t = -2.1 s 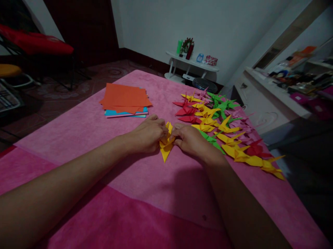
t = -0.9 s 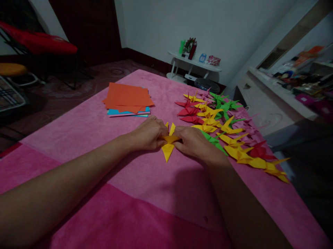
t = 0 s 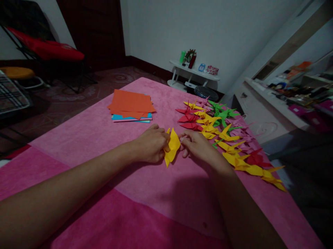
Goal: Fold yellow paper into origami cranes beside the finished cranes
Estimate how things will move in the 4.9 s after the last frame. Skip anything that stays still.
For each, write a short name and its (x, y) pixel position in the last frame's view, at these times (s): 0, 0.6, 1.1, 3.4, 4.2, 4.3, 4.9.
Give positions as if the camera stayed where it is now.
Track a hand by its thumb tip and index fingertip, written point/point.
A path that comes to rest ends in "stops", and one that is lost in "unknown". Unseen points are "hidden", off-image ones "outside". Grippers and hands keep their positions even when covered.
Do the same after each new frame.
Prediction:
left hand: (165, 152)/(165, 153) (160, 151)/(164, 152) (160, 150)/(164, 152) (167, 151)/(166, 153) (165, 152)/(168, 154) (164, 152)/(168, 154) (174, 156)/(168, 153)
right hand: (182, 138)/(179, 141) (168, 160)/(178, 168) (170, 156)/(172, 160) (175, 151)/(171, 154) (176, 149)/(173, 150) (177, 147)/(174, 149) (185, 146)/(179, 146)

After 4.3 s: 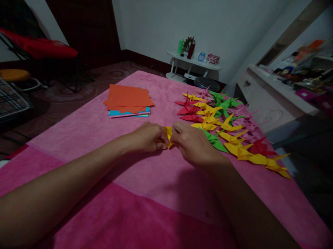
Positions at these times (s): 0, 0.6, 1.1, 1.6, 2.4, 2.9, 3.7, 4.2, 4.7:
partly folded yellow origami paper: (169, 137) (173, 136) (175, 133) (175, 134) (176, 135) (174, 136) stops
left hand: (164, 145)/(168, 147) (174, 148)/(168, 146) (174, 144)/(182, 138) (173, 143)/(181, 141) (171, 141)/(182, 141) (170, 142)/(168, 145) (168, 142)/(172, 136) stops
right hand: (177, 140)/(174, 141) (185, 138)/(179, 138) (188, 138)/(180, 134) (187, 138)/(184, 138) (187, 137)/(184, 137) (185, 136)/(186, 138) (185, 137)/(184, 135) (185, 136)/(183, 136) (184, 136)/(181, 136)

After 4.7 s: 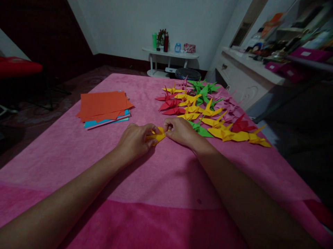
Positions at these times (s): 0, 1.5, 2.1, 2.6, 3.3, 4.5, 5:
partly folded yellow origami paper: (159, 136) (151, 137) (150, 137) (151, 138) (149, 137) stops
left hand: (155, 140)/(157, 132) (150, 143)/(155, 131) (144, 142)/(153, 134) (144, 143)/(154, 133) (136, 145)/(143, 141) (135, 143)/(136, 144) (130, 143)/(132, 145)
right hand: (169, 131)/(165, 132) (159, 140)/(156, 143) (157, 142)/(152, 143) (156, 142)/(155, 144) (154, 140)/(156, 142) stops

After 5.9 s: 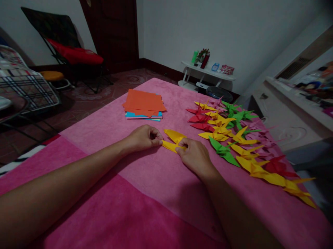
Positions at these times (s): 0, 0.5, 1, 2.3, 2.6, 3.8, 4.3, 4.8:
left hand: (161, 143)/(161, 144) (157, 140)/(160, 141) (167, 145)/(165, 146) (173, 148)/(164, 146) (172, 148)/(168, 145) (172, 148)/(168, 146) (168, 146)/(168, 147) (167, 147)/(168, 146)
right hand: (179, 148)/(179, 149) (178, 149)/(178, 148) (178, 149)/(178, 148) (185, 148)/(181, 144) (184, 147)/(181, 146) (178, 149)/(179, 148) (176, 148)/(177, 147) (173, 149)/(177, 149)

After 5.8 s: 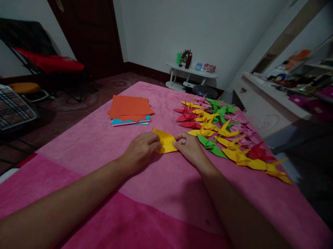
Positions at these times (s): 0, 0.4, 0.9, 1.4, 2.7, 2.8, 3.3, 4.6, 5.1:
partly folded yellow origami paper: (166, 142) (165, 141) (168, 143) (168, 144) (170, 143) (170, 143) (170, 144) (163, 122) (168, 128)
left hand: (159, 147)/(160, 150) (157, 145)/(164, 146) (163, 148)/(166, 147) (164, 147)/(164, 145) (166, 148)/(164, 147) (166, 148)/(165, 147) (168, 151)/(166, 151) (161, 125)/(160, 126) (166, 133)/(167, 132)
right hand: (174, 143)/(173, 141) (174, 146)/(171, 135) (174, 146)/(168, 145) (175, 148)/(170, 146) (177, 147)/(178, 143) (177, 147)/(178, 142) (178, 148)/(178, 144) (180, 123)/(179, 123) (168, 135)/(169, 136)

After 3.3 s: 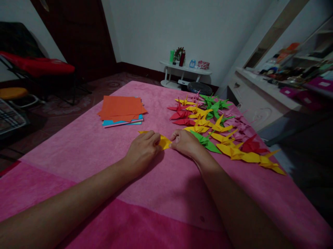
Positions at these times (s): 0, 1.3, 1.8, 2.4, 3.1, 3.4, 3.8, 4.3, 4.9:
partly folded yellow origami paper: (164, 142) (154, 121) (159, 126) (160, 128) (161, 125) (163, 139) (158, 144) (157, 144) (160, 145)
left hand: (161, 149)/(159, 150) (152, 124)/(151, 125) (157, 131)/(159, 130) (154, 130)/(153, 136) (153, 133)/(153, 135) (150, 137)/(152, 137) (151, 149)/(152, 148) (154, 152)/(159, 148) (154, 146)/(159, 146)
right hand: (172, 146)/(172, 142) (171, 120)/(171, 121) (159, 133)/(161, 134) (163, 134)/(165, 137) (164, 136)/(164, 133) (183, 128)/(179, 123) (162, 152)/(163, 147) (162, 149)/(160, 150) (163, 147)/(162, 151)

